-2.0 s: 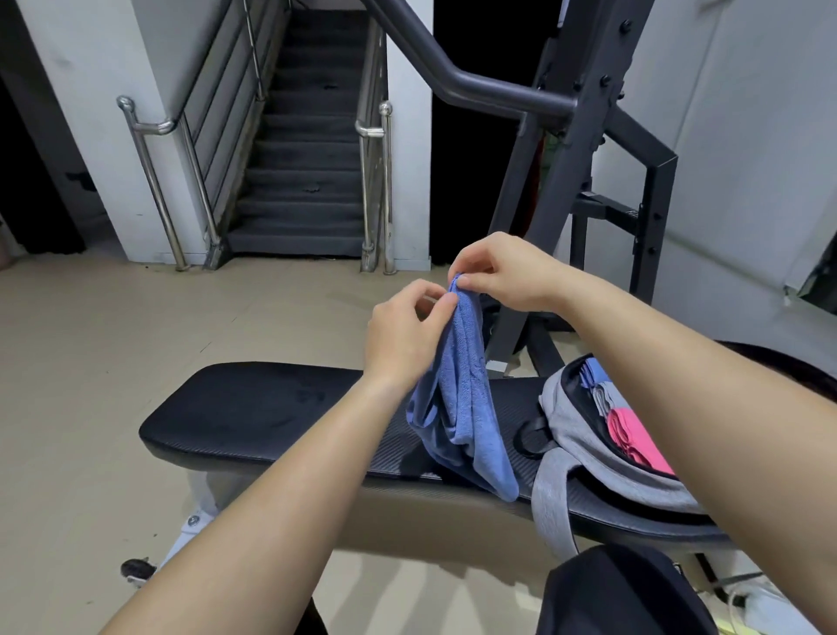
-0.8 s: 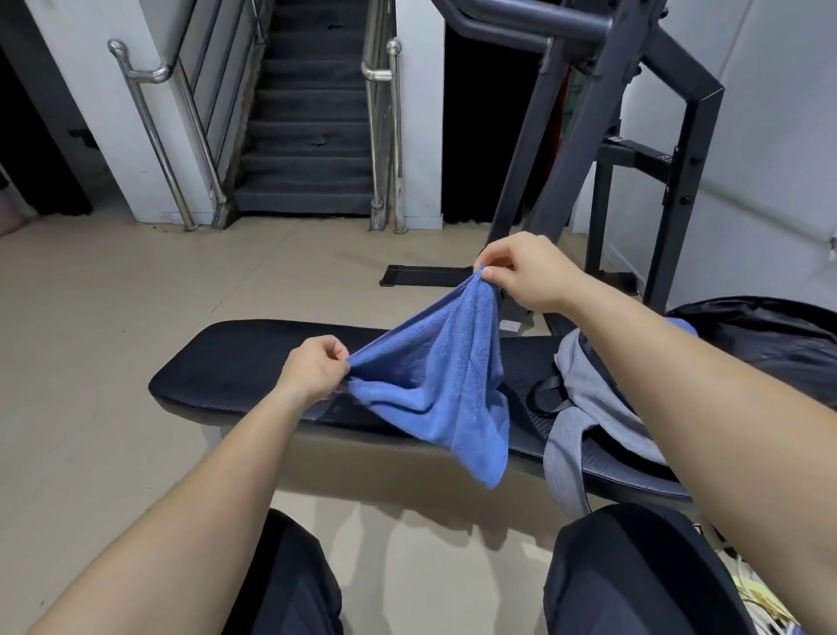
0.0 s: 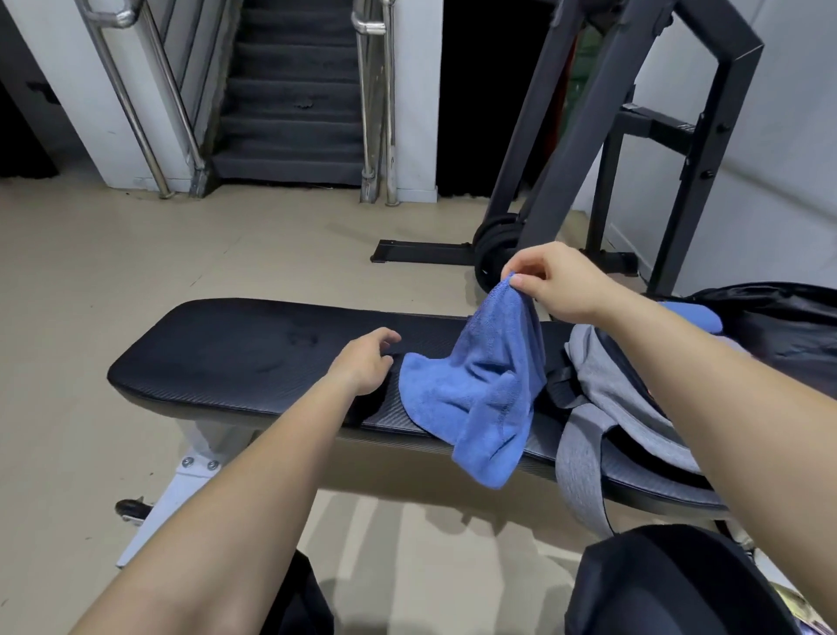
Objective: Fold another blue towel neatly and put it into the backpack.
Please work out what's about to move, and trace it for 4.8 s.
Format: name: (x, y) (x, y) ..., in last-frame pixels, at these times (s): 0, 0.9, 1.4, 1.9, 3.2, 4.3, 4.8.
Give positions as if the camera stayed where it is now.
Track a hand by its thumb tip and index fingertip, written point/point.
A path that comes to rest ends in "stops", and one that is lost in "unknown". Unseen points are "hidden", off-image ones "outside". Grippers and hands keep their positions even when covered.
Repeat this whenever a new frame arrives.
blue towel: (481, 385) (481, 392) (478, 319) (449, 206) (442, 388) (443, 370) (444, 367)
left hand: (384, 358)/(398, 340) (403, 367)/(394, 373) (335, 259)/(327, 265) (280, 60)/(275, 69) (320, 417)/(315, 426) (371, 311)/(371, 316) (375, 313)/(365, 317)
right hand: (514, 278)/(504, 288) (533, 302)/(524, 312) (602, 205)/(591, 216) (658, 72)/(637, 91) (549, 408)/(556, 421) (532, 336)/(535, 348) (528, 337)/(532, 332)

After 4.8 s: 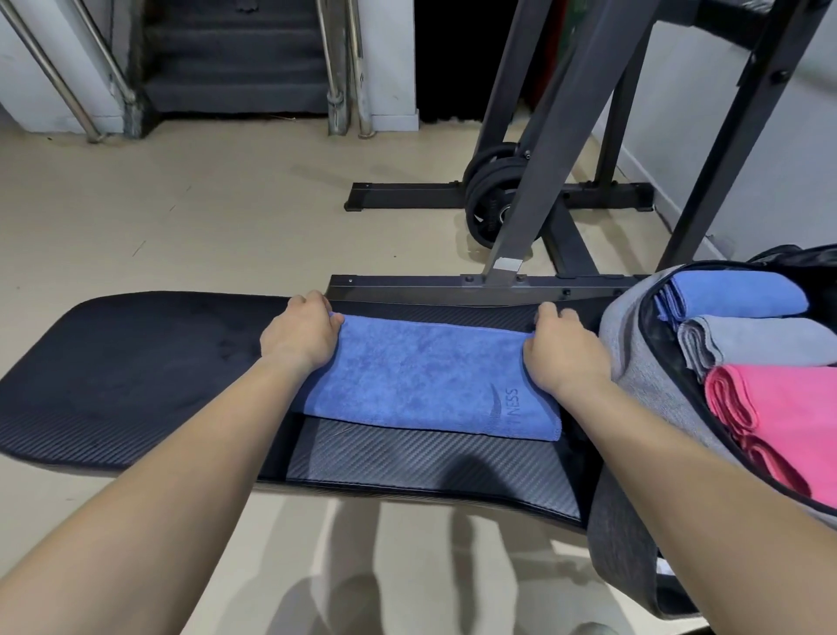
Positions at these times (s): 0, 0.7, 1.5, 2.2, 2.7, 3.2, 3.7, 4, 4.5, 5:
blue towel: (432, 376) (396, 409) (400, 415) (391, 420) (372, 410) (435, 422) (436, 414) (434, 411) (419, 405) (417, 407)
left hand: (336, 308)/(324, 311) (288, 375)/(271, 351) (336, 412)/(311, 371) (280, 394)/(260, 401) (323, 328)/(309, 333) (455, 361)/(442, 350) (487, 380)/(475, 373) (406, 367)/(418, 353) (405, 395)/(397, 352) (409, 408)/(390, 353)
right hand: (542, 333)/(546, 323) (407, 423)/(418, 373) (445, 382)/(456, 336) (412, 437)/(406, 380) (376, 424)/(378, 371) (484, 428)/(488, 368) (501, 417)/(493, 375) (462, 382)/(459, 339) (429, 401)/(432, 349) (430, 409)/(436, 358)

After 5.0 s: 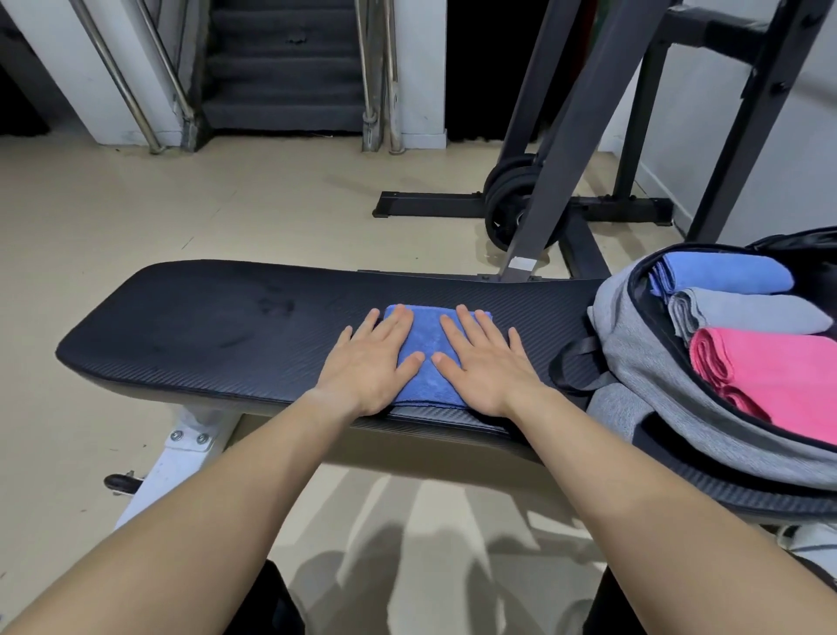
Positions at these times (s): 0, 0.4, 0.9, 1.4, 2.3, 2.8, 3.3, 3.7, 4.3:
blue towel: (426, 354) (424, 376) (437, 367) (442, 367) (441, 370) (439, 383) (435, 387) (453, 380) (449, 393)
left hand: (418, 351)/(406, 308) (397, 343)/(363, 340) (404, 353)/(405, 300) (407, 352)/(397, 327) (392, 351)/(386, 337) (387, 391)/(383, 380) (410, 400)/(389, 401) (432, 339)/(414, 343) (428, 352)/(416, 342)
right hand: (437, 352)/(445, 315) (450, 353)/(463, 334) (446, 368)/(459, 283) (467, 361)/(470, 317) (494, 349)/(486, 334) (484, 373)/(490, 376) (453, 372)/(491, 383) (449, 385)/(484, 379) (451, 343)/(449, 331)

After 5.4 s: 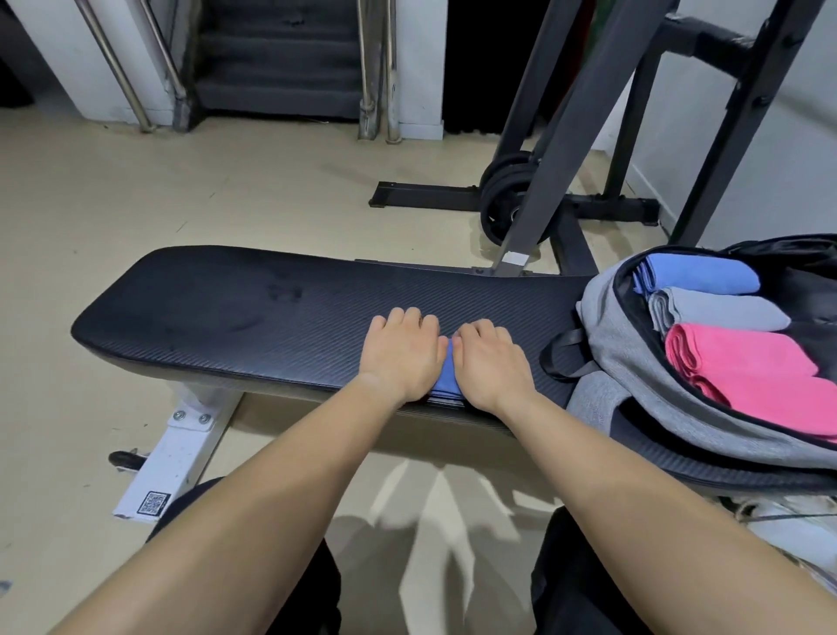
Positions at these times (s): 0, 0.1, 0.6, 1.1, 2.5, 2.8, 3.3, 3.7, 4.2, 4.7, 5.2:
blue towel: (447, 369) (448, 375) (464, 373) (445, 373) (633, 334) (764, 299) (755, 284) (708, 300) (657, 314) (661, 326) (662, 333)
gray and black backpack: (719, 360) (719, 360) (719, 360) (719, 360) (719, 360) (719, 360) (719, 360) (835, 364) (818, 353) (806, 358) (803, 361)
left hand: (440, 334)/(424, 334) (441, 327)/(434, 321) (445, 328)/(434, 315) (431, 331)/(420, 314) (608, 328)/(558, 322) (724, 295)/(663, 304) (722, 284)/(681, 290) (623, 327)/(651, 332) (615, 338)/(618, 341) (629, 320)/(646, 296) (651, 320)/(642, 302)
right hand: (457, 337)/(461, 341) (459, 336)/(464, 331) (475, 332)/(470, 332) (452, 329)/(464, 310) (623, 321)/(662, 279) (729, 295)/(726, 295) (722, 291)/(730, 267) (691, 294)/(717, 276) (638, 319)/(685, 315) (648, 326)/(661, 292) (659, 360)/(647, 314)

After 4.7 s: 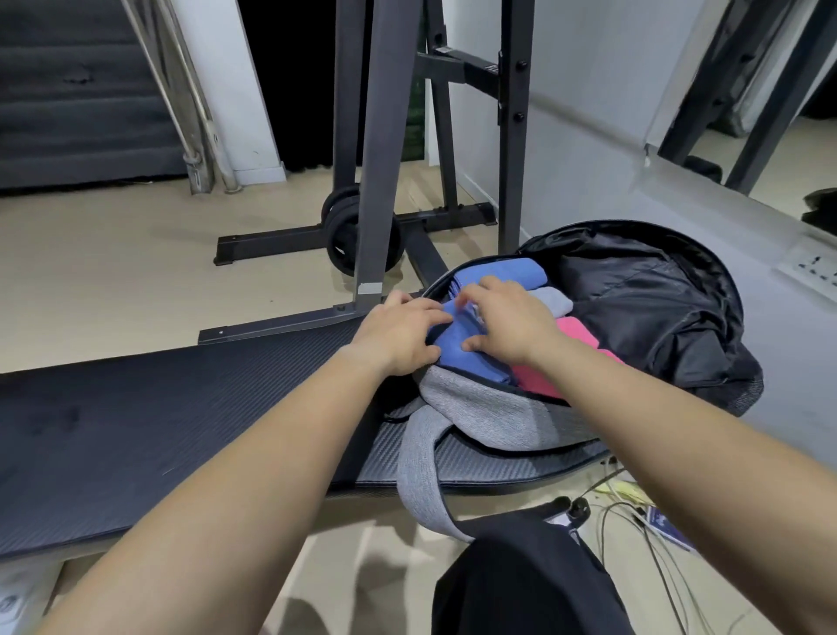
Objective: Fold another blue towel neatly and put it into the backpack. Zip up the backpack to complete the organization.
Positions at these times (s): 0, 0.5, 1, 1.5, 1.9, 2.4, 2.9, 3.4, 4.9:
blue towel: (460, 346) (467, 350) (476, 357) (488, 353) (485, 357) (512, 337) (512, 337) (512, 337) hidden
gray and black backpack: (582, 338) (585, 338) (585, 338) (585, 338) (585, 338) (575, 346) (559, 360) (582, 341) (548, 334)
left hand: (439, 345)/(452, 315) (460, 337)/(453, 320) (482, 335)/(462, 319) (495, 375)/(462, 347) (491, 330)/(466, 324) (580, 296)/(565, 273) (669, 276)/(652, 248) (614, 187)/(635, 136) (672, 436)/(647, 404)
right hand: (457, 345)/(462, 309) (476, 373)/(460, 330) (481, 377)/(467, 327) (498, 377)/(491, 314) (511, 335)/(514, 295) (706, 315)/(734, 277) (726, 306)/(727, 305) (677, 197)/(660, 185) (673, 450)/(676, 414)

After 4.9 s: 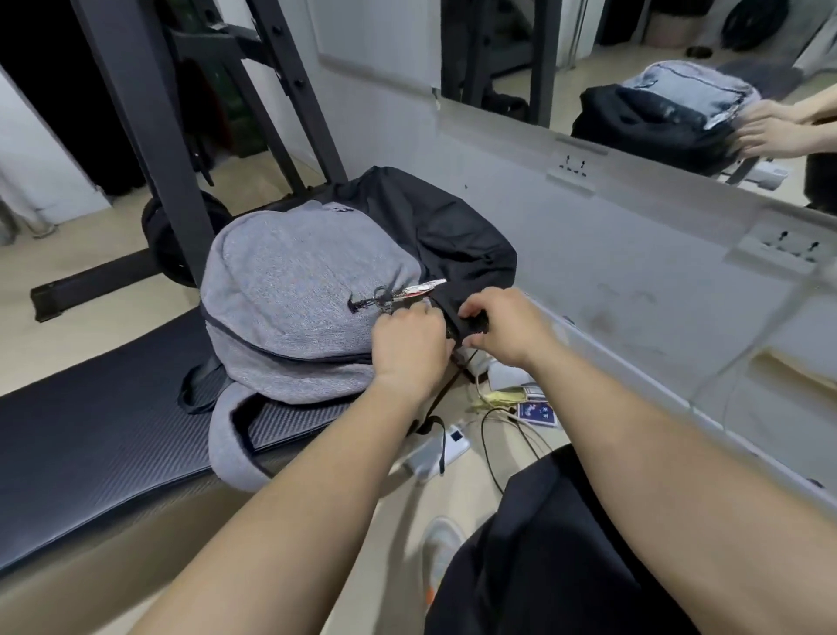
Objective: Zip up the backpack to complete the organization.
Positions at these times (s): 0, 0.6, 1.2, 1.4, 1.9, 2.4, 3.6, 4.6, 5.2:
gray and black backpack: (347, 281) (349, 281) (349, 280) (349, 281) (348, 283) (338, 291) (339, 286) (353, 308) (364, 309)
left hand: (452, 334)/(430, 314) (447, 329)/(456, 317) (461, 343)/(460, 338) (461, 347)/(451, 342) (422, 353)/(433, 345) (270, 393)/(277, 388) (176, 328)/(176, 326) (180, 272)/(183, 269) (186, 269)/(189, 267)
right hand: (462, 346)/(460, 315) (469, 326)/(466, 320) (465, 346)/(460, 330) (454, 350)/(459, 322) (437, 345)/(439, 328) (399, 362)/(402, 339) (222, 347)/(237, 328) (232, 360)/(248, 358) (218, 294)/(211, 296)

